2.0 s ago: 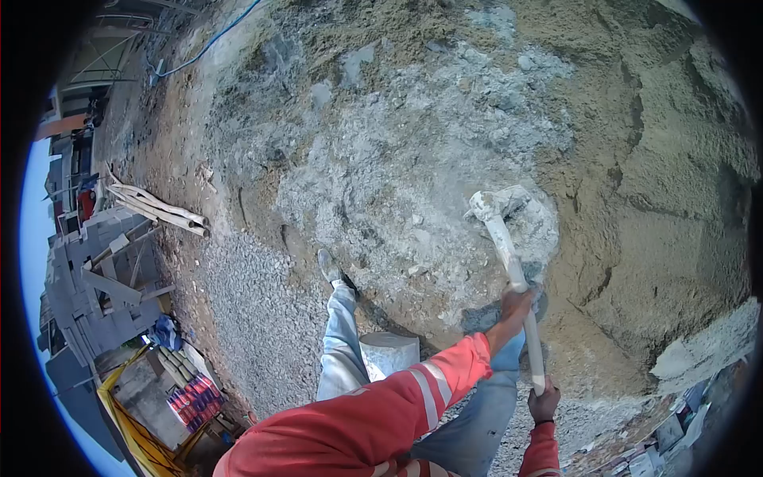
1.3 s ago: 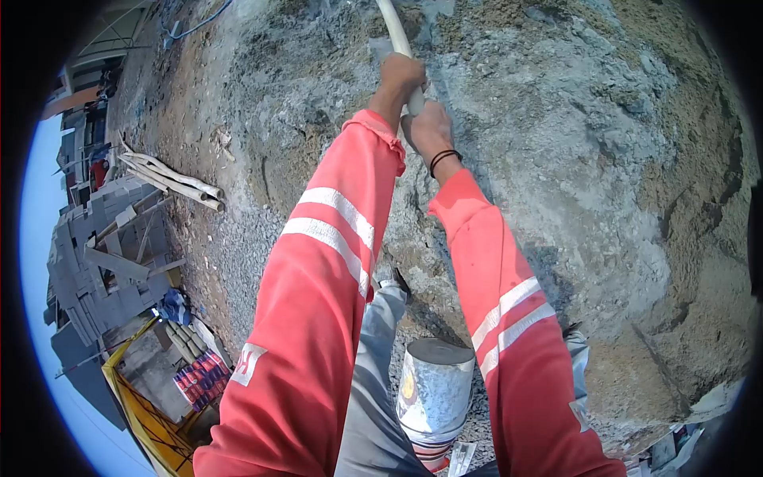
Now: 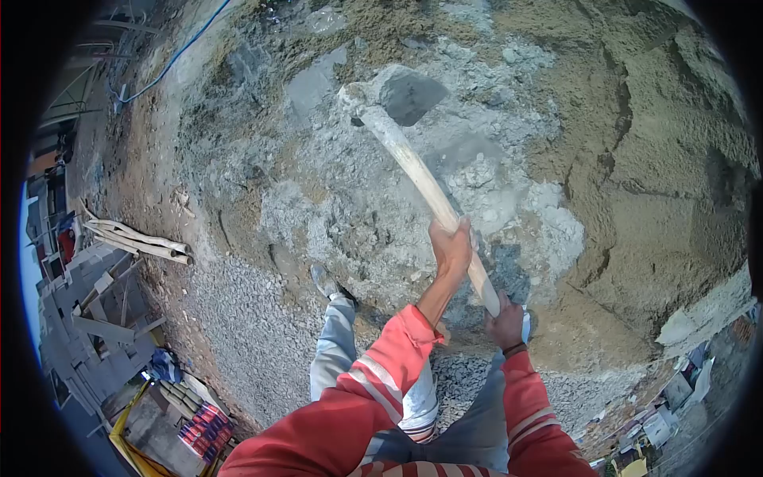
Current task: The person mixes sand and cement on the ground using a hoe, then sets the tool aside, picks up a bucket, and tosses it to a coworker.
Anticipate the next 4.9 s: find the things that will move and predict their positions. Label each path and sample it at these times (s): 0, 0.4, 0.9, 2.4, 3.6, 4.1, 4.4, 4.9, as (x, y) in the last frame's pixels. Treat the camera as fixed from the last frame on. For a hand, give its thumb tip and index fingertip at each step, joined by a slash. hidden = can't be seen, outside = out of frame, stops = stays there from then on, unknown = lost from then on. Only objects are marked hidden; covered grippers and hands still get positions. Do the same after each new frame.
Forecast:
long-handled wooden hoe: (420, 179) (445, 210) (325, 230) (426, 223) (403, 129) (419, 205) (464, 150) (429, 65)
left hand: (469, 214)/(460, 211) (453, 220)/(441, 217) (358, 207)/(364, 211) (442, 230)/(442, 234) (418, 143)/(409, 145) (440, 218)/(430, 216) (438, 114)/(443, 119) (434, 32)/(425, 36)
right hand: (487, 309)/(498, 287) (442, 296)/(454, 287) (313, 312)/(320, 309) (439, 309)/(452, 298) (430, 198)/(436, 186) (432, 279)/(448, 271) (535, 195)/(544, 208) (515, 178)/(522, 161)

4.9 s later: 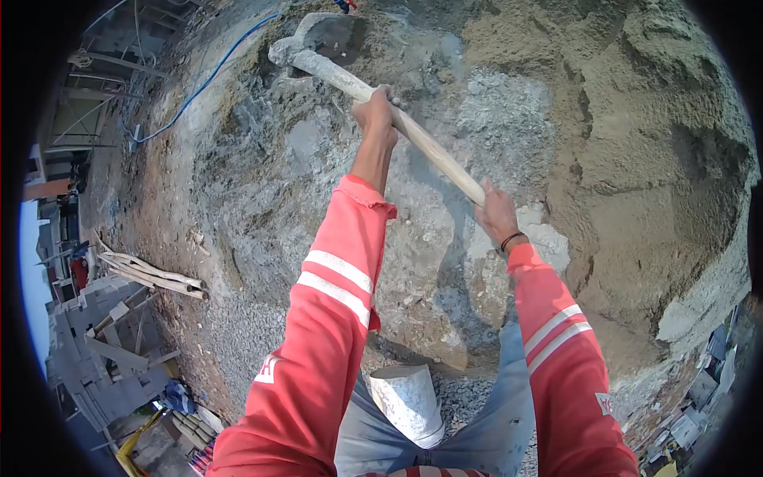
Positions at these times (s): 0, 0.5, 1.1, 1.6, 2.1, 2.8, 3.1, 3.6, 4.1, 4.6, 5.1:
long-handled wooden hoe: (387, 113) (362, 216) (400, 197) (437, 107) (329, 251) (222, 298) (205, 306) (127, 253) (216, 252) (169, 243) (184, 254)
left hand: (385, 85)/(380, 89) (381, 225)/(375, 228) (397, 165)/(403, 170) (435, 80)/(433, 87) (232, 381)/(231, 379) (242, 437)/(243, 434) (234, 424)/(237, 422) (221, 401)/(224, 400) (257, 408)/(261, 408) (249, 405)/(254, 404) (224, 394)/(228, 394)
right hand: (478, 199)/(483, 183) (380, 277)/(390, 268) (408, 221)/(418, 226) (516, 236)/(529, 219) (381, 326)/(383, 327) (282, 382)/(285, 385) (211, 322)/(214, 323) (146, 285)/(148, 280) (234, 275)/(236, 271) (192, 272)/(193, 270) (197, 273)/(199, 268)

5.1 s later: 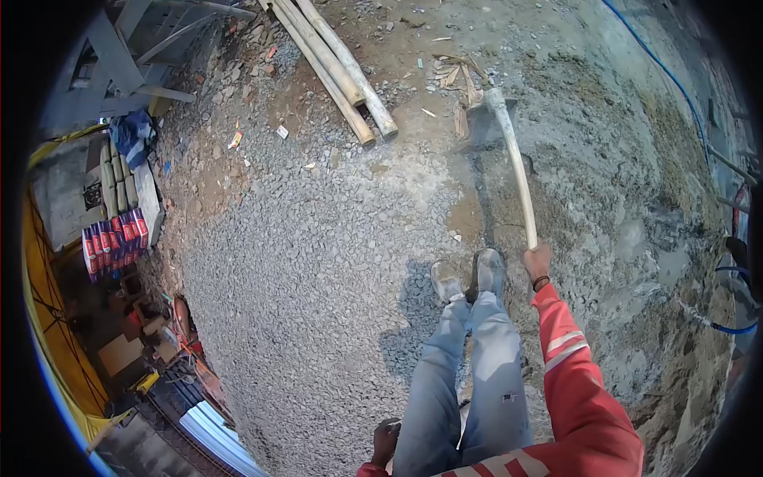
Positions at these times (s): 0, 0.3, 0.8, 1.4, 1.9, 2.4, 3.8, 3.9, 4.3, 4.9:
long-handled wooden hoe: (516, 161) (573, 203) (578, 191) (563, 216) (563, 211) (547, 168) (610, 327) (616, 328) (508, 387) (377, 384)
bunch of wood scraps: (455, 81) (455, 81) (455, 81) (455, 89) (405, 43) hidden hidden hidden hidden hidden
left hand: (399, 422)/(398, 418) (375, 367)/(375, 364) (457, 86)/(452, 73) (471, 110)/(476, 90) (405, 26)/(408, 28) outside (643, 301)/(635, 302) (649, 303)/(639, 298) (584, 97)/(576, 93) (566, 95)/(557, 94)
right hand: (524, 243)/(529, 239) (566, 295)/(572, 292) (574, 253)/(579, 253) (568, 261)/(571, 261) (567, 266)/(570, 262) (532, 220)/(539, 221) (570, 392)/(580, 384) (554, 394)/(563, 387) (453, 406)/(450, 404) (369, 367)/(370, 366)

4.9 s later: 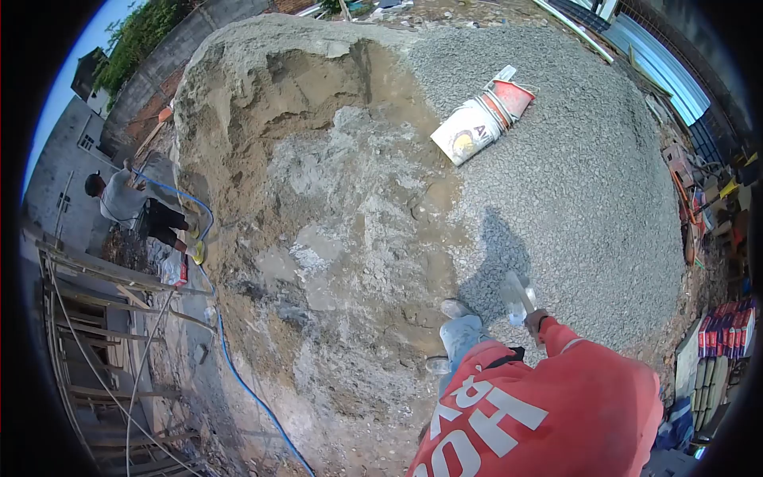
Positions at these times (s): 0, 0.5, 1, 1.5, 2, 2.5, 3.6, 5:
long-handled wooden hoe: (525, 301) (473, 256) (445, 243) (433, 264) (413, 322) (449, 241) stops
pink plastic bucket: (511, 100) (511, 100) (511, 100) (511, 100) (511, 100) (511, 100) (511, 100) (517, 66)
stack of white paint buckets: (469, 131) (469, 131) (469, 131) (469, 131) (469, 131) (469, 131) (469, 131) (472, 113)
left hand: (417, 427)/(415, 424) (401, 406)/(400, 405) (464, 419)/(463, 419) (493, 408)/(495, 409) outside outside (350, 429)/(350, 424) (508, 76)/(504, 82)
right hand: (525, 316)/(524, 318) (481, 268)/(483, 270) (449, 261)/(450, 259) (443, 300)/(447, 285) (384, 400)/(394, 398) (352, 417)/(356, 413) (481, 452)/(482, 455) (543, 126)/(541, 133)

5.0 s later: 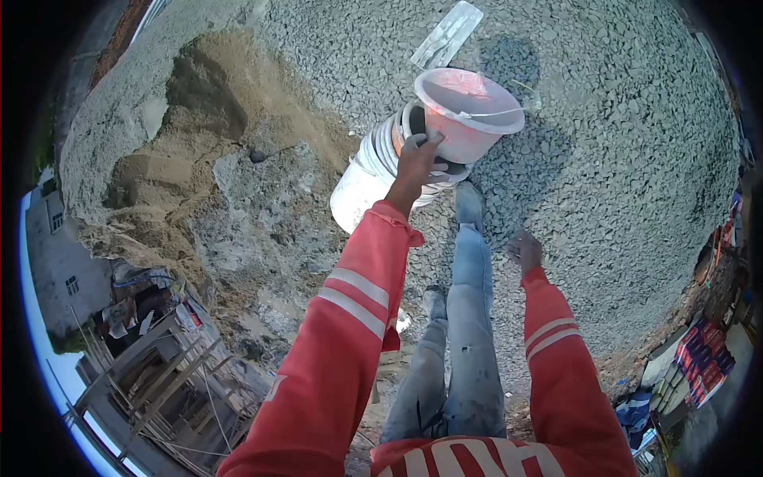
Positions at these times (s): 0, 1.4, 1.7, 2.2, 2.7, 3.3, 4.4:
pink plastic bucket: (469, 113) (181, 359) (187, 371) (157, 389) (135, 403) (135, 403) hidden
stack of white paint buckets: (381, 173) (309, 271) (309, 271) (309, 271) (309, 271) (309, 271) hidden
left hand: (440, 138)/(433, 141) (329, 385)/(334, 381) (346, 384)/(352, 380) unknown
right hand: (522, 228)/(516, 231) (237, 296)/(237, 293) (223, 318)/(225, 311) unknown

